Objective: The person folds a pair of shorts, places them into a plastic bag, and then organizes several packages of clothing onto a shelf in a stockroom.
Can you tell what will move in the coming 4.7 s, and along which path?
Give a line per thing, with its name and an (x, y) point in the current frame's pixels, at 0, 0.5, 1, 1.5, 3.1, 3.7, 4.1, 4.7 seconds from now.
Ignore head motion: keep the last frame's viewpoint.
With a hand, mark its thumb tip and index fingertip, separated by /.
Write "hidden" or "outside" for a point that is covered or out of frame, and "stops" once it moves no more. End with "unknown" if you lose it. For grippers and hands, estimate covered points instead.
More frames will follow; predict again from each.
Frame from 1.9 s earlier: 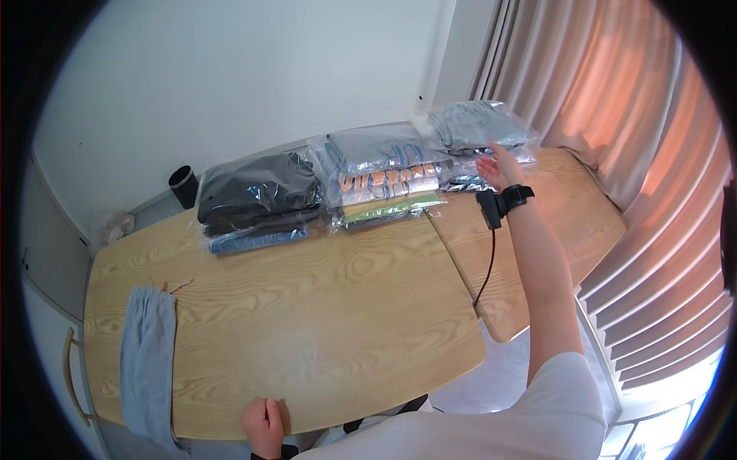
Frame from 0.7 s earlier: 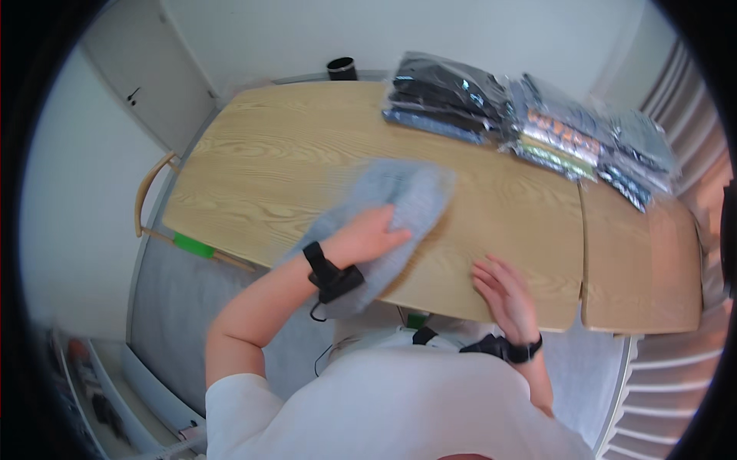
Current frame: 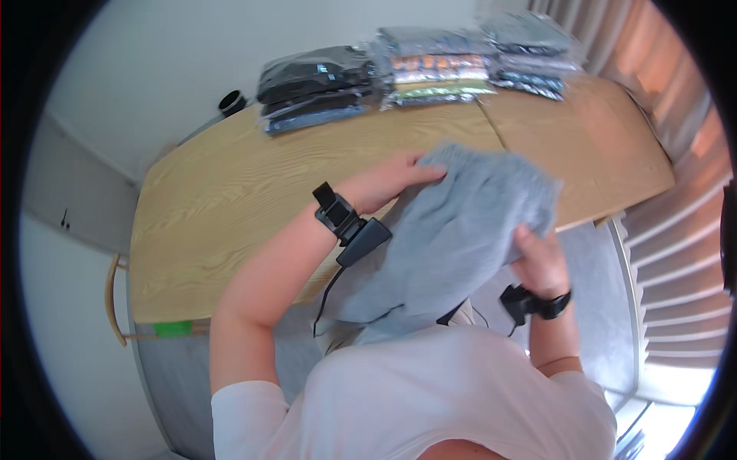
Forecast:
grey sweatpants with cartoon print: (461, 236) (647, 240) (616, 270) (616, 260) (538, 234) (378, 201) (357, 223) (353, 215)
left hand: (443, 166)/(449, 167) (651, 197)/(653, 170) (614, 213)/(610, 202) (600, 224)/(581, 220) (485, 122)/(484, 90) (218, 207)/(219, 202) (294, 263)/(277, 225) (386, 290)/(387, 240)
right hand: (521, 226)/(509, 191) (695, 276)/(692, 261) (645, 282)/(635, 271) (630, 259)/(621, 263) (531, 295)/(539, 277) (514, 165)/(514, 155) (483, 179)/(494, 180) (494, 175)/(485, 171)

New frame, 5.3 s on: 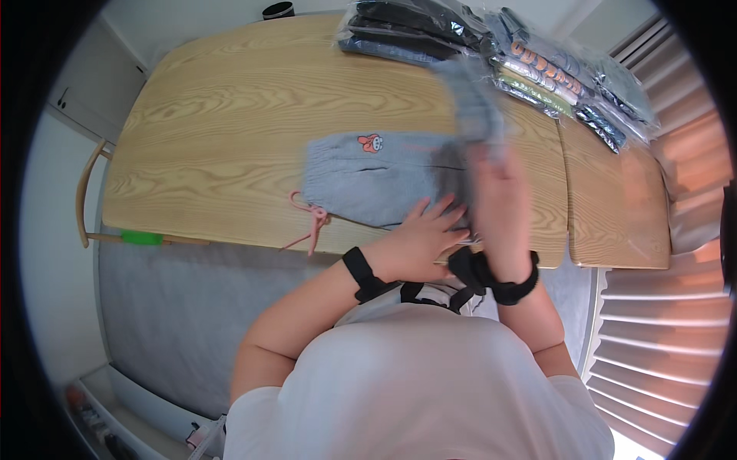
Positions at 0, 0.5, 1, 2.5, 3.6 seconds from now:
grey sweatpants with cartoon print: (397, 175) (404, 173) (405, 177) (419, 159) (430, 181)
left hand: (454, 274)/(471, 233) (402, 215)/(395, 199) (353, 163)/(338, 156) (366, 121)/(381, 119) (358, 228)/(389, 181)
right hand: (477, 162)/(472, 136) (471, 199)/(459, 171) (450, 132)/(434, 121) (477, 220)/(489, 185) (479, 251)/(483, 208)

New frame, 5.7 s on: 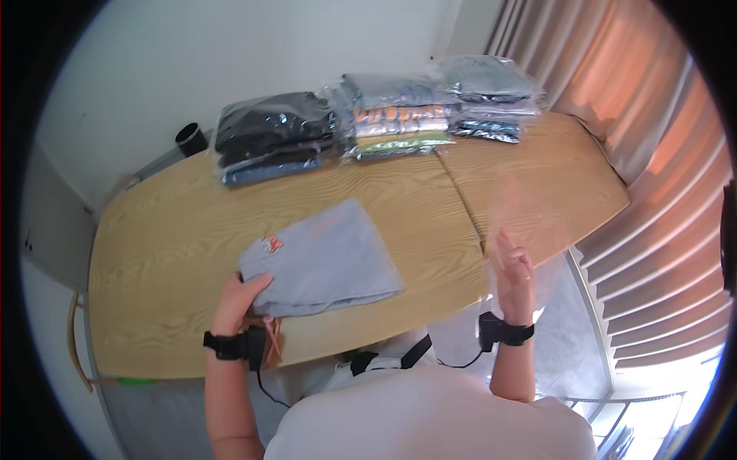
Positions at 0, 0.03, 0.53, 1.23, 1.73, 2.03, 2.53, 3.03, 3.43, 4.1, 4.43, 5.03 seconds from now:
grey sweatpants with cartoon print: (322, 262) (323, 263) (166, 324) (113, 376) (237, 350) (365, 287) (395, 262) (420, 261) (354, 296) (272, 330) (253, 302) (244, 308)
clear plastic bag: (524, 253) (515, 254) (269, 275) (203, 328) (203, 328) (230, 300) (202, 300) (191, 285) (187, 291) (165, 291) (161, 295) (169, 288)
left hand: (265, 279)/(259, 271) (265, 278)/(259, 269) (140, 354)/(140, 344) (111, 393)/(84, 368) (224, 378)/(185, 315) (228, 329)/(217, 297) (216, 346)/(194, 325) (247, 353)/(234, 328) (233, 347)/(214, 324) (216, 344)/(198, 315) (223, 353)/(214, 324) (216, 359)/(215, 367)
right hand: (509, 258)/(511, 257) (499, 261)/(502, 259) (264, 334)/(265, 338) (190, 337)/(159, 297) (272, 359)/(238, 307) (424, 269)/(409, 249) (485, 245)/(468, 244) (499, 248)/(480, 230) (426, 262)/(396, 246) (249, 287)/(253, 300) (238, 253)/(234, 268) (235, 266)/(234, 272)

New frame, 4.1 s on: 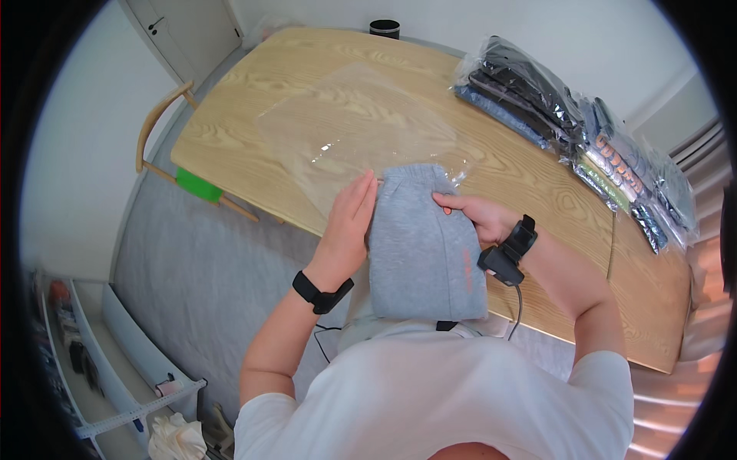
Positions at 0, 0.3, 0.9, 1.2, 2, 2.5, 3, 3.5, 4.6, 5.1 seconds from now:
grey sweatpants with cartoon print: (424, 244) (421, 208) (403, 205) (398, 184) (396, 166) (388, 153) (385, 167) (377, 166) (357, 153) (337, 121)
clear plastic bag: (357, 132) (350, 132) (350, 133) (337, 132) (334, 145) (337, 135) (333, 140) (322, 152) (366, 164) (363, 169)
left hand: (363, 217)/(377, 179) (365, 231)/(387, 199) (341, 230)/(332, 235) (342, 235)/(335, 241) (349, 234)/(343, 240) (369, 231)/(362, 238) (365, 235)/(358, 244) (376, 249)/(369, 253) (406, 281)/(400, 253) (405, 288)/(402, 250)
right hand: (436, 193)/(427, 206) (443, 158)/(427, 167) (431, 165)/(418, 169) (415, 144)/(403, 153) (395, 234)/(373, 205) (369, 202)/(364, 167) (416, 166)/(417, 155) (398, 151)/(389, 156) (371, 163)/(359, 165) (342, 128)/(336, 126)

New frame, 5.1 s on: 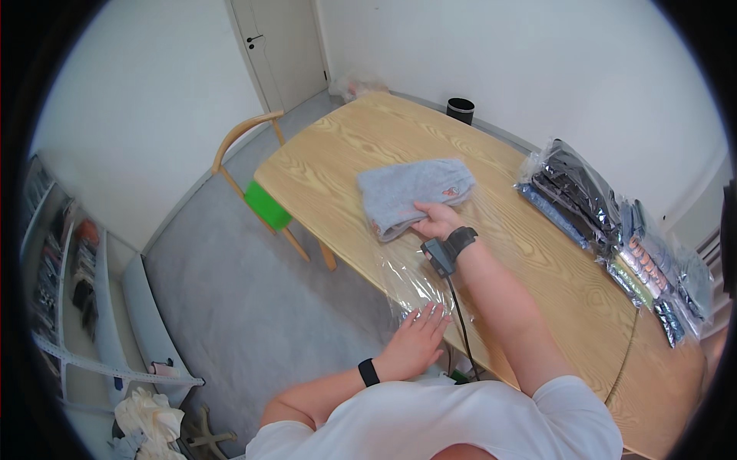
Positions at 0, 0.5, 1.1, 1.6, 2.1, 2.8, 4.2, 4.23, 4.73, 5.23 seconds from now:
grey sweatpants with cartoon print: (412, 193) (418, 193) (415, 199) (415, 196) (417, 204) (425, 208) (546, 313) (546, 314) (545, 321) (546, 326)
clear plastic bag: (428, 242) (429, 243) (429, 245) (433, 240) (433, 248) (428, 251) (523, 341) (523, 341) (543, 323) (552, 326)
right hand: (414, 200)/(409, 197) (450, 188)/(457, 180) (429, 190)/(440, 172) (406, 238)/(410, 213) (423, 343)/(406, 324) (487, 231)/(487, 238) (566, 381)/(565, 370) (567, 381)/(565, 370) (576, 379)/(568, 378) (593, 372)/(577, 379)

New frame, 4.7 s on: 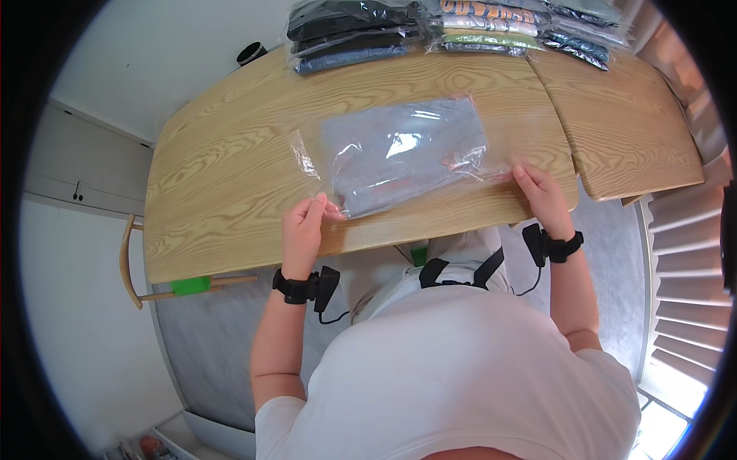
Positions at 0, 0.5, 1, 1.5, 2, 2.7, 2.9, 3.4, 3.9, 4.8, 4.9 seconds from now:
grey sweatpants with cartoon print: (403, 154) (407, 158) (414, 162) (409, 164) (407, 154) (410, 152) (410, 154) (410, 155) (412, 153) (418, 135) (416, 134)
clear plastic bag: (412, 155) (423, 150) (420, 163) (419, 160) (413, 152) (417, 159) (416, 156) (419, 158) (421, 160) (423, 173) (426, 174)
left hand: (322, 196)/(336, 212) (330, 199)/(345, 215) (339, 197)/(348, 217) (353, 195)/(339, 178) (406, 209)/(416, 162) (410, 212)/(419, 167) (408, 210)/(415, 164) (399, 210)/(404, 163) (399, 214)/(405, 166) (369, 263)/(355, 220) (369, 264)/(358, 223)
right hand: (513, 173)/(505, 178) (526, 153)/(516, 172) (534, 152)/(533, 151) (453, 166)/(452, 135) (456, 166)/(451, 132) (456, 170)/(450, 135) (452, 168)/(443, 130) (427, 182)/(429, 146) (428, 185)/(428, 147) (521, 197)/(534, 166) (523, 195)/(532, 166)

